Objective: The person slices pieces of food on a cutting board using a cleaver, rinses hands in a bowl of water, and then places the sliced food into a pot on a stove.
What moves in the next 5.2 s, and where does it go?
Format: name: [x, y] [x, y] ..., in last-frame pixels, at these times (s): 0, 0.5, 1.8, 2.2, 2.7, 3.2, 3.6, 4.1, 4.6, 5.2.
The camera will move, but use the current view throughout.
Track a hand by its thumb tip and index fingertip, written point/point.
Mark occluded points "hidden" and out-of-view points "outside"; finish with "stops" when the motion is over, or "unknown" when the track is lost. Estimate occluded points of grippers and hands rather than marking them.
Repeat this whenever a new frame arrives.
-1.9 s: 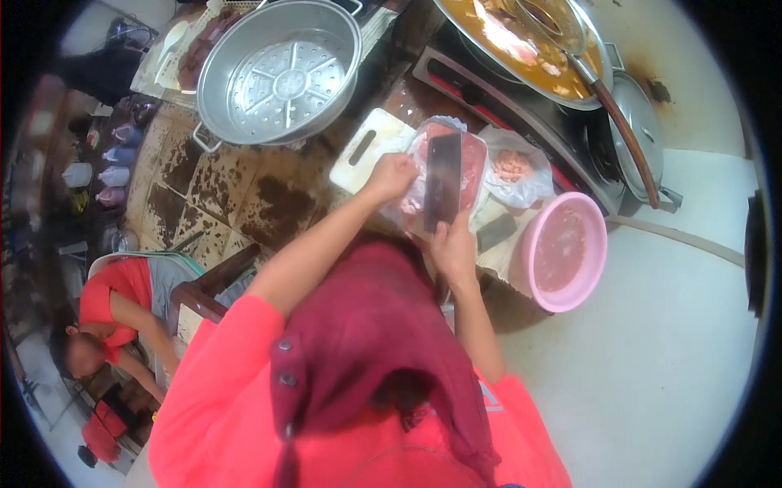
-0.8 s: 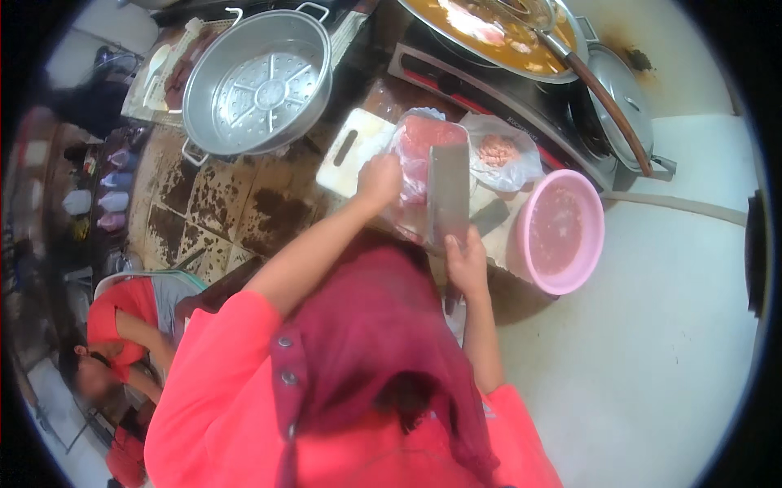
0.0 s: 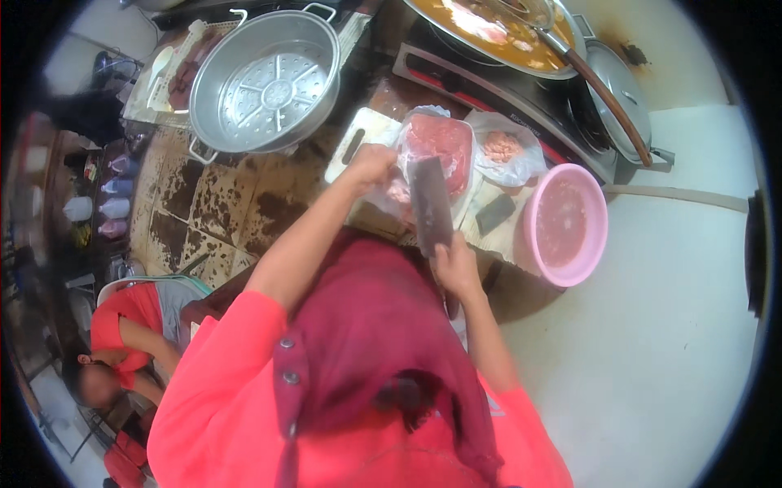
steel cleaver: [430, 206] [443, 190] [439, 182] [426, 168] [421, 193] [497, 184] [468, 194] [460, 198] [466, 201] [460, 207]
left hand: [393, 157]/[393, 164] [402, 159]/[396, 161] [408, 154]/[401, 155] [399, 148]/[398, 151] [395, 146]/[395, 149] [411, 194]/[409, 192] [425, 184]/[423, 175] [424, 189]/[419, 185] [430, 187]/[426, 179] [424, 184]/[419, 190]
right hand: [440, 238]/[446, 231] [449, 226]/[455, 217] [444, 219]/[452, 214] [431, 203]/[442, 201] [428, 222]/[438, 215] [491, 224]/[494, 217] [474, 234]/[476, 226] [468, 240]/[471, 234] [471, 241]/[474, 236] [467, 247]/[471, 245]

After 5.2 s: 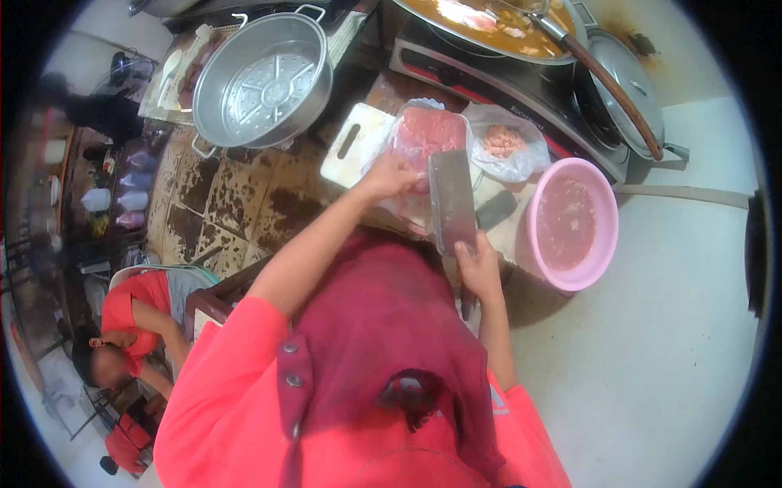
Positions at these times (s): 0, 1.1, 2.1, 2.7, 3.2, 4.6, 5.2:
steel cleaver: [452, 201] [455, 185] [446, 191] [438, 189] [428, 184] [393, 153] [427, 182]
slab of raw meat in clear plastic bag: [424, 142] [413, 148] [394, 151] [392, 144] [386, 150] [372, 146] [378, 139]
small piece of pale fatty meat: hidden hidden hidden [397, 173] [384, 167] stops
left hand: [415, 178]/[411, 184] [393, 192]/[395, 180] [394, 180]/[398, 183] [391, 169]/[392, 174] [392, 173]/[393, 177] [386, 173]/[386, 179] [385, 172]/[386, 181]
right hand: [459, 243]/[464, 241] [460, 228]/[465, 223] [458, 233]/[463, 228] [455, 229]/[459, 221] [447, 221]/[456, 216] [413, 191]/[422, 183] [446, 222]/[454, 219]

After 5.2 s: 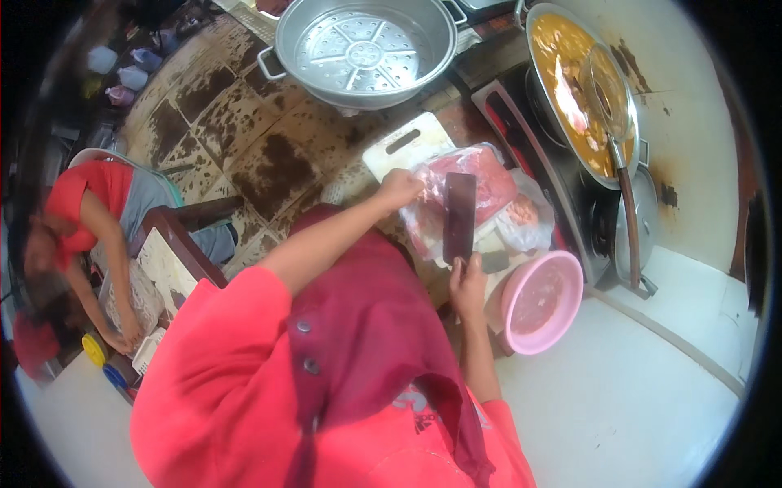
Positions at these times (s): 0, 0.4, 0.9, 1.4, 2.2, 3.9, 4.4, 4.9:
steel cleaver: [458, 218] [440, 213] [452, 164] [449, 209] [434, 184] [431, 211] [426, 180] [430, 213]
small piece of pale fatty meat: [425, 184] [418, 185] [423, 185] [425, 182] [419, 182] [412, 189] [408, 190] [417, 188]
right hand: [457, 260]/[465, 260] [446, 254]/[456, 253] [443, 204]/[453, 206] [448, 252]/[456, 253] [433, 229]/[443, 226] [437, 253]/[447, 250] [426, 224]/[433, 219] [429, 255]/[437, 257]

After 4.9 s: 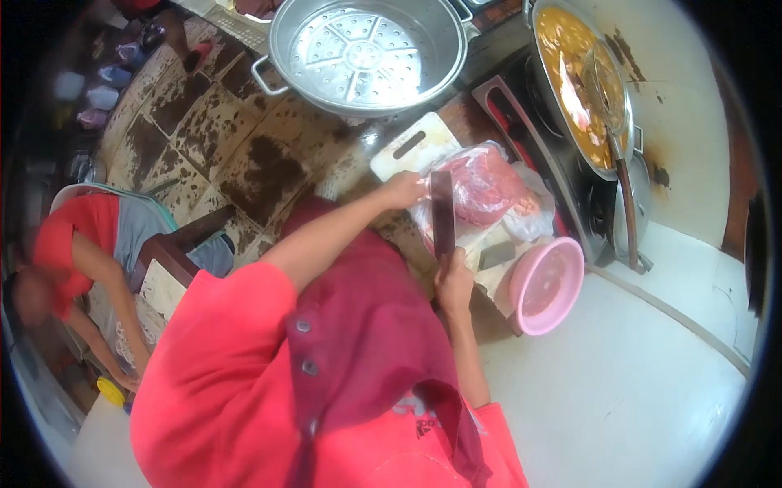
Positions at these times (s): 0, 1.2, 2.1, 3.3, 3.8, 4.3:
steel cleaver: [442, 215] [475, 231] [442, 235] [494, 262] [491, 298] [510, 301]
small piece of pale fatty meat: [424, 188] [442, 190] [424, 225] [510, 120] [566, 89] [563, 84]
left hand: [424, 190]/[419, 190] [443, 185]/[443, 191] [427, 219]/[430, 220] [521, 120]/[521, 121] [579, 90]/[578, 82] [585, 69]/[585, 65]
right hand: [446, 256]/[453, 257] [451, 264]/[459, 268] [446, 278]/[450, 276] [469, 292]/[476, 295] [468, 323]/[472, 323] [492, 331]/[496, 328]

